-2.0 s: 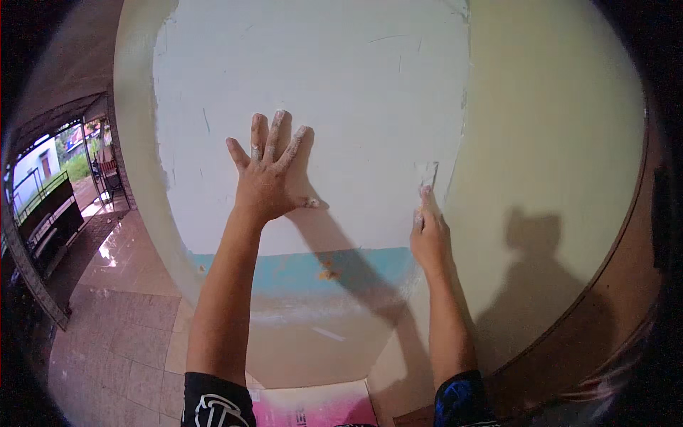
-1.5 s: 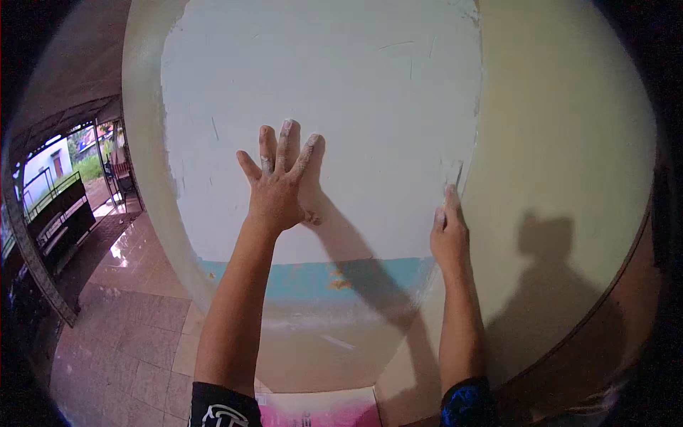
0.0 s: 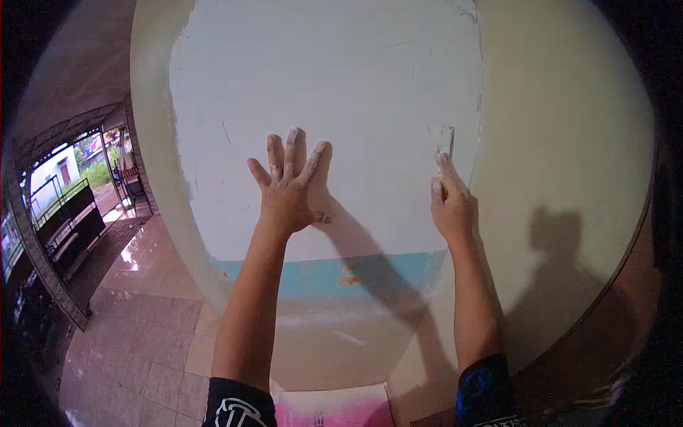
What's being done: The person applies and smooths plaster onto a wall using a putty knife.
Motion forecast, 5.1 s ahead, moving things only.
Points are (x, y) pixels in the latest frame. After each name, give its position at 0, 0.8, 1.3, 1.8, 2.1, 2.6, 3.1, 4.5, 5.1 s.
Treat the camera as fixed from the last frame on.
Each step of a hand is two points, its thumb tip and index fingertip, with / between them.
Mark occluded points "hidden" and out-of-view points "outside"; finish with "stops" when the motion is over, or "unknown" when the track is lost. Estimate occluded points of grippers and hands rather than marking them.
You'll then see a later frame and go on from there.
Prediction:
putty knife with yellow handle: (443, 155) (427, 185) (419, 168) (407, 161) (396, 211) (381, 211) (379, 208) (371, 209) (408, 213)
left hand: (323, 223)/(319, 144) (329, 221)/(323, 144) (328, 222)/(323, 144) (330, 220)/(324, 146) (329, 219)/(323, 147) (284, 219)/(270, 151) (279, 224)/(276, 155) (283, 222)/(277, 151) (298, 221)/(282, 150)
right hand: (435, 186)/(441, 160) (420, 210)/(426, 183) (412, 198)/(417, 171) (399, 197)/(407, 168) (386, 230)/(393, 202) (377, 231)/(383, 202) (372, 230)/(379, 202) (366, 230)/(370, 204) (398, 234)/(404, 209)

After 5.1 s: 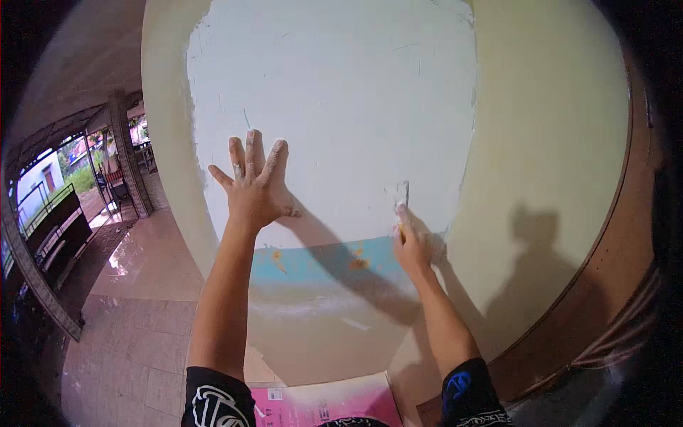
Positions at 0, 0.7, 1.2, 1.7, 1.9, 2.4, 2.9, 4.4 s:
putty knife with yellow handle: (400, 205) (418, 151) (434, 149) (444, 145) (433, 201) (438, 218) (440, 225) (406, 201)
left hand: (293, 216)/(276, 145) (318, 213)/(308, 139) (334, 211)/(318, 137) (337, 214)/(320, 135) (335, 210)/(320, 134) (326, 223)/(319, 156) (339, 233)/(319, 169) (314, 245)/(299, 182)
right hand: (391, 226)/(397, 201) (413, 182)/(418, 159) (424, 178)/(431, 153) (438, 175)/(444, 156) (428, 218)/(435, 197) (433, 232)/(441, 212) (438, 239)/(446, 217) (407, 229)/(410, 201)

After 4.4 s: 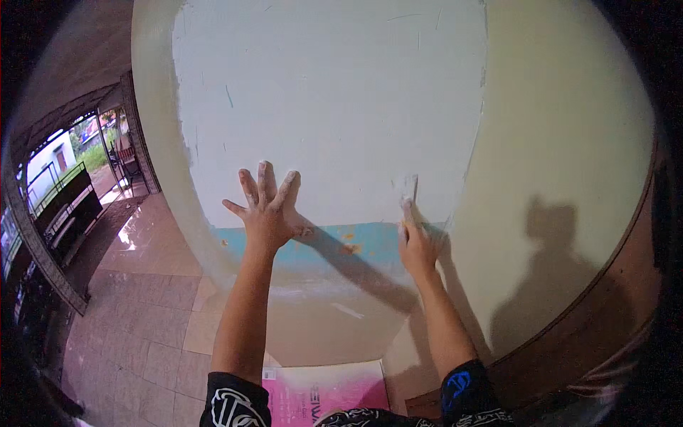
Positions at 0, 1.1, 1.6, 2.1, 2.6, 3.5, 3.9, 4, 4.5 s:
putty knife with yellow handle: (407, 199) (391, 160) (377, 166) (370, 172) (364, 170) (365, 150) (385, 175) (392, 147) (408, 142)
left hand: (309, 234)/(297, 172) (304, 236)/(292, 179) (293, 238)/(290, 185) (295, 239)/(268, 181) (297, 237)/(269, 179) (299, 236)/(270, 177) (305, 229)/(286, 172) (310, 229)/(302, 173) (322, 237)/(314, 180)
right hand: (405, 227)/(411, 199) (382, 198)/(389, 168) (372, 204)/(376, 176) (362, 207)/(368, 180) (353, 208)/(360, 179) (358, 189)/(367, 160) (377, 203)/(385, 177) (383, 183)/(393, 155) (400, 177)/(409, 149)

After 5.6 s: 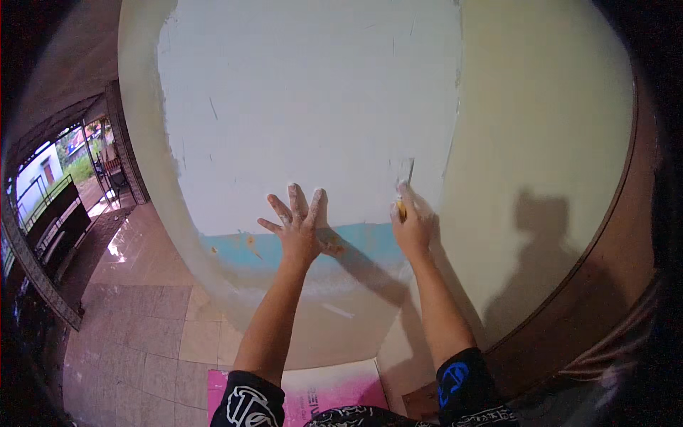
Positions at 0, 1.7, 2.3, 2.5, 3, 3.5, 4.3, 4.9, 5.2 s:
putty knife with yellow handle: (402, 183) (431, 211) (429, 174) (419, 220) (408, 214) (396, 218) (387, 175) (377, 213) (362, 183)
left hand: (321, 235)/(317, 192) (328, 237)/(329, 195) (328, 252)/(323, 202) (331, 249)/(326, 201) (333, 249)/(329, 198) (329, 235)/(329, 192) (312, 238)/(298, 179) unknown
right hand: (394, 210)/(399, 188) (424, 227)/(433, 204) (422, 207)/(429, 184) (412, 237)/(418, 215) (400, 233)/(410, 208) (392, 236)/(398, 211) (380, 210)/(386, 180) (370, 236)/(375, 209) (361, 217)/(365, 187)

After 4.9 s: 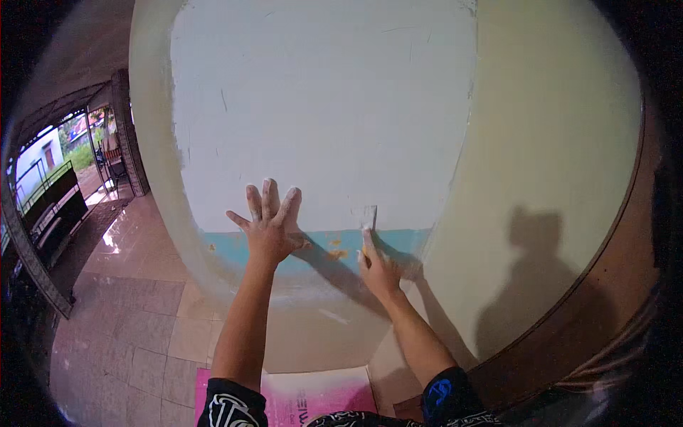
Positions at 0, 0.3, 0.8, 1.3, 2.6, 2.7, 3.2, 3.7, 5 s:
putty knife with yellow handle: (365, 227) (353, 198) (352, 194) (343, 199) (323, 199) (318, 199) (324, 195) (352, 193) (414, 191)
right hand: (357, 249)/(364, 224) (349, 231)/(355, 202) (350, 232)/(354, 202) (340, 231)/(347, 202) (314, 232)/(323, 202) (311, 232)/(320, 202) (316, 227)/(322, 198) (346, 224)/(351, 200) (409, 220)/(417, 200)

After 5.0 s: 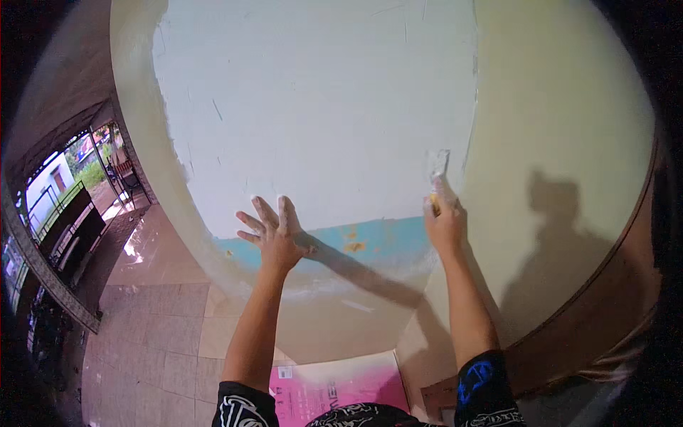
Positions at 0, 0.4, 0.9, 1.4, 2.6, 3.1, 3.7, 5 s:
putty knife with yellow handle: (437, 176) (446, 199) (450, 180) (451, 178) (434, 219) (423, 207) (398, 172) (369, 194)
left hand: (312, 248)/(285, 196) (308, 242)/(284, 198) (333, 243)/(331, 188) (334, 238)/(331, 186) (348, 239)/(347, 184) (329, 251)/(318, 201) (329, 249)/(318, 200) (320, 241)/(302, 182)
right hand: (433, 206)/(440, 185) (434, 222)/(443, 200) (439, 204)/(448, 184) (442, 204)/(451, 184) (426, 235)/(432, 212) (412, 229)/(419, 204) (395, 208)/(400, 178) (370, 225)/(373, 198)

